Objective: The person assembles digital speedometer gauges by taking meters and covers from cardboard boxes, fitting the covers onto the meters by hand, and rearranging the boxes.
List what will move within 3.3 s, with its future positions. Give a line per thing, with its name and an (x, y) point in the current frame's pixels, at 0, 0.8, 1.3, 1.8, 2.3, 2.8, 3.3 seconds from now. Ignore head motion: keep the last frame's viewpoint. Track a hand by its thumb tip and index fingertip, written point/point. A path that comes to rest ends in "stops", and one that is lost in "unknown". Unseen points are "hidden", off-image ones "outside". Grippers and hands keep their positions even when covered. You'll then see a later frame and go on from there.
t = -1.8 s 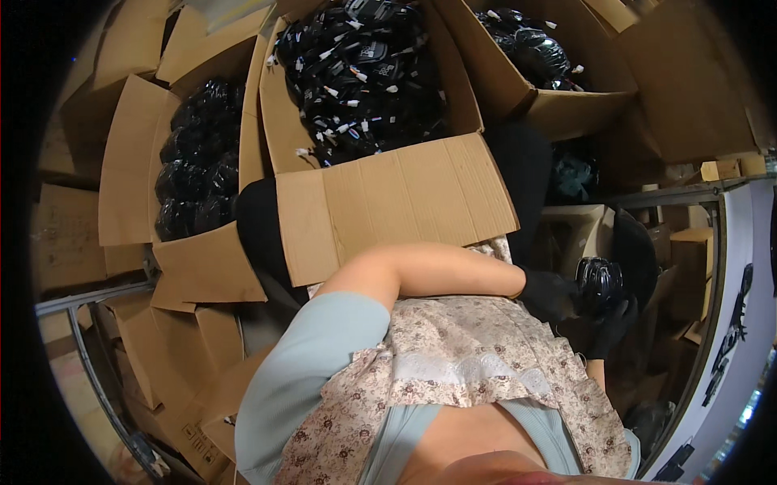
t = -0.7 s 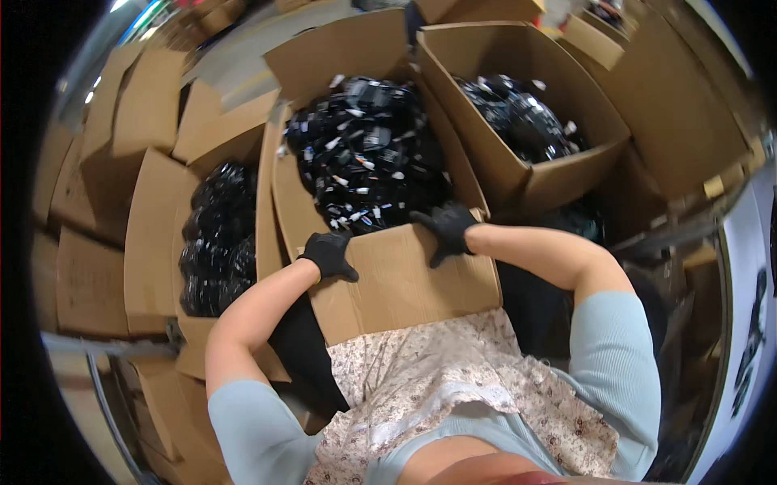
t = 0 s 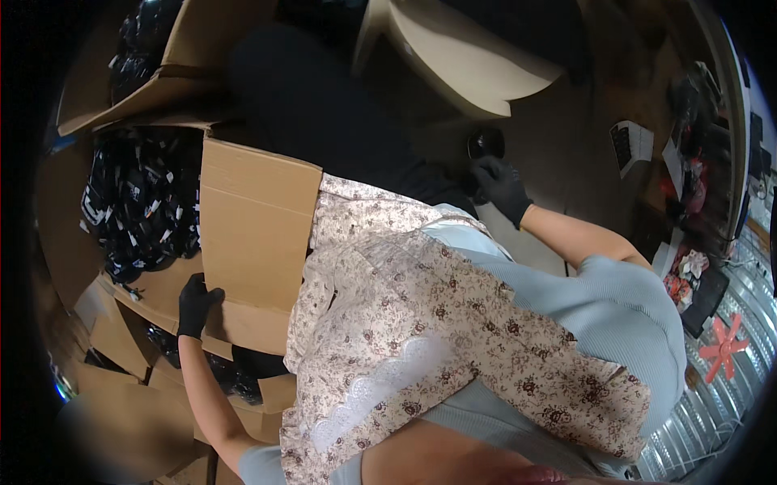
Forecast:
stack of tinted plastic covers: hidden (474, 188) (469, 191) (463, 191) (427, 188) (470, 158) hidden
loose tinted plastic cover: hidden (430, 182) (430, 182) (430, 182) (425, 186) (468, 158) hidden
loose tinted plastic cover: (486, 144) (486, 144) (486, 144) (486, 144) (486, 144) (490, 127) hidden
left hand: (216, 292)/(208, 279) (204, 290)/(183, 278) (206, 301)/(183, 288) (218, 303)/(199, 290) (224, 304)/(207, 292) (224, 296)/(207, 284) (247, 287)/(226, 280)
right hand: (473, 179)/(472, 171) (486, 184)/(490, 173) (463, 186)/(458, 177) (454, 167)/(450, 165) (435, 184)/(430, 176) (466, 241)/(462, 230) (410, 142)/(403, 131)

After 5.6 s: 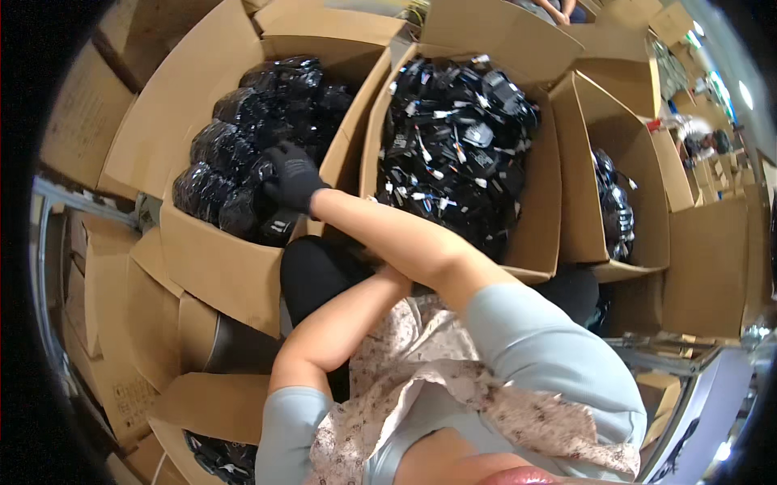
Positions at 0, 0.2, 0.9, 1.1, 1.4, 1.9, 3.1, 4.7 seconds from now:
large cardboard box of speedometers: (461, 158) (492, 159) (476, 152) (474, 150) (470, 136) (463, 126) (450, 87) (482, 153)
stack of tinted plastic covers: (246, 209) (288, 190) stops
left hand: (437, 224)/(459, 227) (398, 237)/(386, 220) (415, 245)/(408, 227) (416, 218)/(414, 201) (398, 182)/(404, 172) (382, 145)/(394, 144) (417, 105)/(415, 88) (379, 210)/(383, 209)
right hand: (292, 161)/(295, 129) (497, 182)/(511, 157) (542, 257)/(539, 256) (537, 265)/(535, 257) (526, 250)/(525, 240) (506, 180)/(505, 178) (520, 86)/(536, 86) (410, 312)/(396, 295)

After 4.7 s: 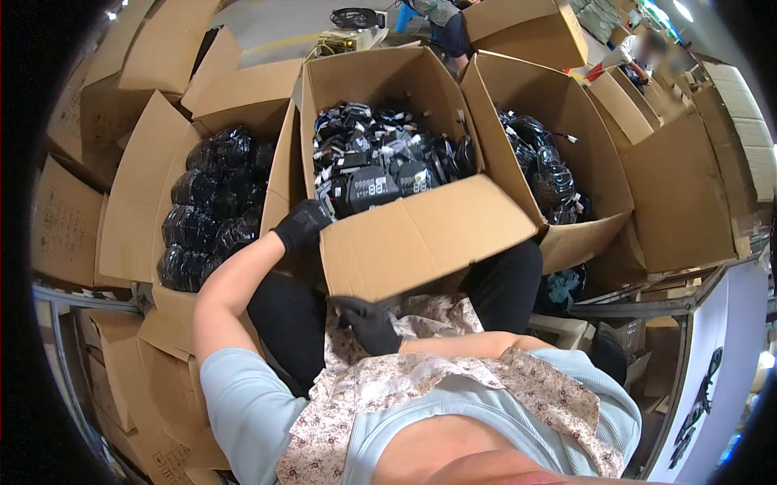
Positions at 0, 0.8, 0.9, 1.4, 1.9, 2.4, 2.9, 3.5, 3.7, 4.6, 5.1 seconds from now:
large cardboard box of speedometers: (391, 158) (385, 156) (389, 157) (389, 192) (398, 205) (388, 202) (415, 216) (402, 217) (396, 201) (395, 229) (416, 240)
stack of tinted plastic covers: (243, 238) (243, 238) (243, 238) (243, 238) (243, 238) (243, 238) (243, 238) (243, 238) (243, 238) (243, 217) (220, 231)
left hand: (321, 221)/(324, 218) (359, 224)/(367, 212) (361, 228)/(365, 223) (369, 285)/(367, 281) (379, 314)/(372, 300) (406, 303)/(399, 294) (387, 312)/(383, 295) (407, 360)/(409, 338) (405, 351)/(408, 332) (246, 233)/(227, 218) (224, 227)/(208, 223)
right hand: (341, 315)/(330, 303) (445, 210)/(442, 199) (450, 218)/(442, 207) (456, 263)/(447, 252) (483, 239)/(485, 232) (469, 238)/(479, 229) (405, 347)/(399, 331) (409, 316)/(408, 301) (424, 291)/(422, 273) (463, 354)/(450, 330) (448, 343)/(439, 327)

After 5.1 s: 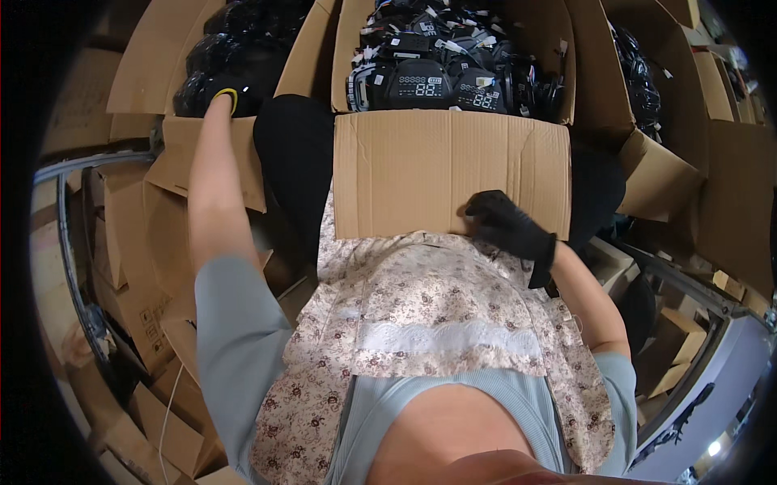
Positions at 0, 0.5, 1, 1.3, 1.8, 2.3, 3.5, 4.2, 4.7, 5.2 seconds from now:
stack of tinted plastic covers: (243, 82) (446, 200) (477, 168) (479, 183) (485, 191) (478, 144) stops
tinted cover with protective film: hidden hidden hidden hidden (597, 101) (485, 63) (511, 78) (502, 53) (499, 59) (515, 50)
black speedometer with wire connector: hidden hidden hidden hidden hidden hidden (433, 41) (451, 45) (478, 56) (500, 53)
left hand: (249, 78)/(233, 76) (429, 183)/(427, 164) (461, 162)/(451, 136) (473, 178)/(474, 125) (450, 176)/(474, 124) (463, 52)/(473, 23) (417, 32)/(423, 18) (447, 18)/(445, 13) (483, 38)/(494, 30) (485, 43)/(498, 35)
right hand: (479, 233)/(472, 209) (534, 155)/(540, 135) (559, 120)/(569, 104) (517, 177)/(517, 148) (615, 128)/(618, 119) (524, 71)/(476, 9) (560, 70)/(522, 48) (486, 88)/(519, 19) (480, 94)/(519, 24) (491, 84)/(536, 19)

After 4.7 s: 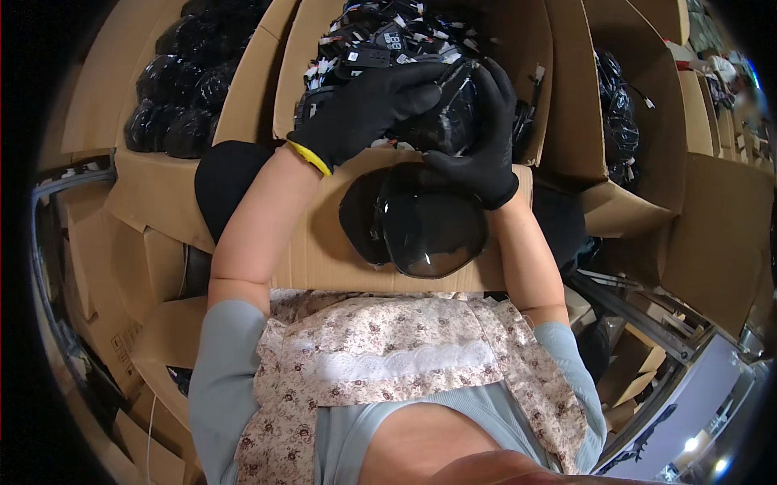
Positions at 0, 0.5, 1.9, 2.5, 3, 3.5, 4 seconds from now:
tinted cover with protective film: (452, 112) (471, 104) (467, 98) (473, 114) (469, 114) (480, 72) (454, 90)
black speedometer with wire connector: (425, 109) (452, 107) (459, 101) (469, 113) (467, 113) (477, 75) (453, 93)
left hand: (433, 89)/(450, 73) (432, 100)/(452, 82) (450, 118)/(444, 93) (448, 127)/(443, 95) (450, 119)/(451, 82) (436, 115)/(432, 56) (442, 99)/(433, 67)
right hand: (427, 151)/(480, 68) (441, 140)/(504, 62) (432, 137)/(505, 70) (514, 100)/(509, 87) (492, 106)/(499, 101) (506, 92)/(501, 66) (487, 95)/(492, 75)

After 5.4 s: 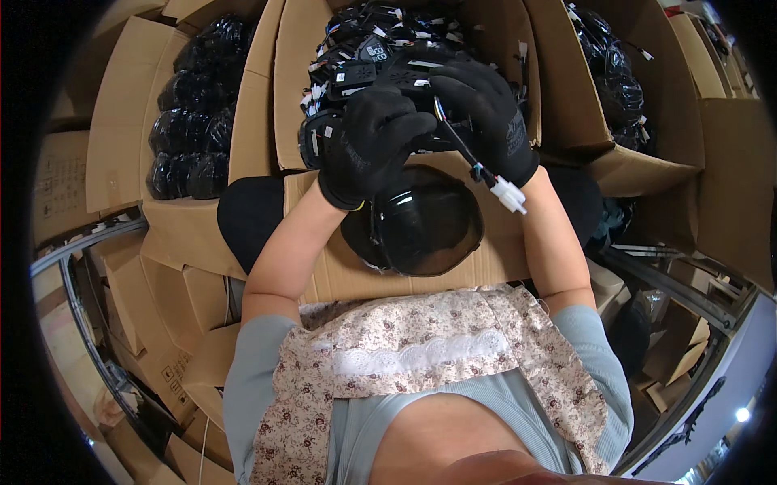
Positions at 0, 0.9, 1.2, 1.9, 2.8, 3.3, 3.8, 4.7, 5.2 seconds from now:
tinted cover with protective film: (419, 85) (412, 117) (446, 87) (516, 71) (477, 149) (503, 167) (501, 145) (622, 66) hidden
black speedometer with wire connector: (419, 85) (408, 99) (446, 87) (513, 74) (494, 103) (515, 116) (513, 129) (620, 64) hidden
left hand: (415, 144)/(427, 123) (402, 115)/(380, 47) (389, 118)/(377, 73) (497, 117)/(471, 81) (425, 147)/(413, 113) (436, 151)/(436, 121) (449, 206)/(458, 164) (351, 97)/(374, 85) (347, 160)/(352, 141)
right hand: (438, 123)/(431, 81) (456, 131)/(474, 87) (481, 108)/(486, 76) (553, 98)/(513, 69) (487, 166)/(519, 154) (499, 186)/(548, 169) (529, 202)/(536, 214) (626, 98)/(645, 85) (582, 137)/(589, 94)

